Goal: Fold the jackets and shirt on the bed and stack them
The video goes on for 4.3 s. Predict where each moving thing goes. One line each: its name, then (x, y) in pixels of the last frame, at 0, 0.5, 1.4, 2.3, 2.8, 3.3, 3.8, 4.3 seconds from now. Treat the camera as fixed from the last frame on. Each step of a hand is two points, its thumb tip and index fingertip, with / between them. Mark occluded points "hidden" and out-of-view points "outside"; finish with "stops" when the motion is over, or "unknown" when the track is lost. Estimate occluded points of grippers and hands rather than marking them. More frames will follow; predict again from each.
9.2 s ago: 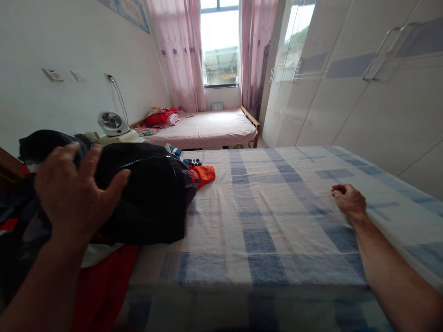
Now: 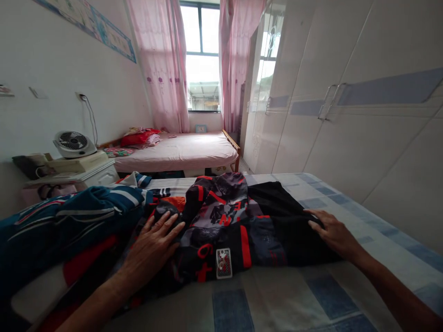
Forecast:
black jacket with red lettering: (228, 229) (220, 229) (221, 256) (225, 251) (231, 249) (233, 235) (232, 244) (220, 238)
left hand: (177, 241)/(184, 224) (118, 249)/(135, 222) (180, 315)/(183, 294) (188, 261)/(188, 254) (212, 250)/(215, 233) (217, 249)/(222, 229) (221, 249)/(223, 228) (235, 299)/(244, 262)
right hand: (311, 221)/(305, 212) (296, 221)/(294, 213) (330, 247)/(323, 240) (360, 232)/(355, 231) (319, 209)/(317, 204) (284, 185)/(285, 187) (266, 191)/(268, 185) (243, 190)/(241, 187)

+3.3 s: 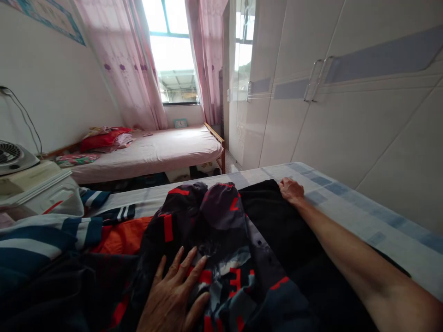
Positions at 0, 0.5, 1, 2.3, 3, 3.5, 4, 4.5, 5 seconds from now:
black jacket with red lettering: (225, 258) (224, 272) (205, 277) (220, 296) (207, 297) (222, 271) (225, 267) (237, 293) (222, 303)
left hand: (202, 291)/(208, 258) (207, 293)/(209, 257) outside (132, 306)/(160, 278) (84, 282)/(89, 283) unknown
right hand: (279, 181)/(279, 182) (258, 190)/(260, 182) (231, 195)/(229, 190) (329, 230)/(318, 222) (266, 211)/(263, 201) (267, 188)/(257, 182) (274, 180)/(269, 178) (312, 215)/(298, 212) unknown

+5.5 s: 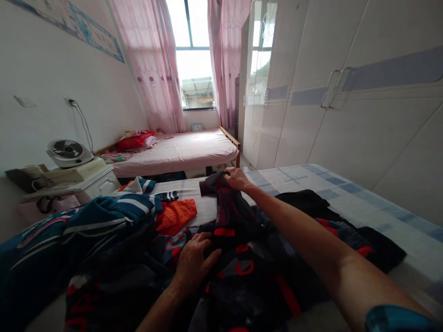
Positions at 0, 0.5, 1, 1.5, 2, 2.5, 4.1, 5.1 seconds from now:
black jacket with red lettering: (239, 258) (251, 261) (259, 256) (262, 258) (252, 278) (254, 283) (293, 244) (323, 236)
left hand: (219, 249)/(216, 251) (218, 245)/(220, 238) (227, 227)/(235, 221) (267, 275)/(270, 255) outside/(93, 314) (87, 297)/(94, 280) unknown
right hand: (223, 177)/(223, 177) (329, 207)/(330, 210) (322, 210)/(325, 204) (329, 221)/(330, 212) (286, 241)/(277, 218) (271, 271)/(257, 246) (315, 246)/(298, 232) (364, 239)/(360, 237)

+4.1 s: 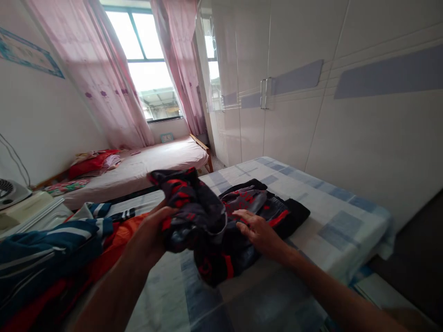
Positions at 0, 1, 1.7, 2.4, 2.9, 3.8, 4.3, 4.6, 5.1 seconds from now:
black jacket with red lettering: (225, 226) (253, 214) (238, 242) (233, 238) (233, 242) (234, 237) (231, 243) (236, 236) (234, 230)
right hand: (238, 223)/(231, 215) (276, 208)/(276, 207) (260, 198)/(260, 196) (258, 178)/(256, 182) (248, 187)/(247, 181) (220, 180)/(215, 181) (254, 186)/(246, 178) (247, 185)/(244, 184) (243, 176)/(244, 180)

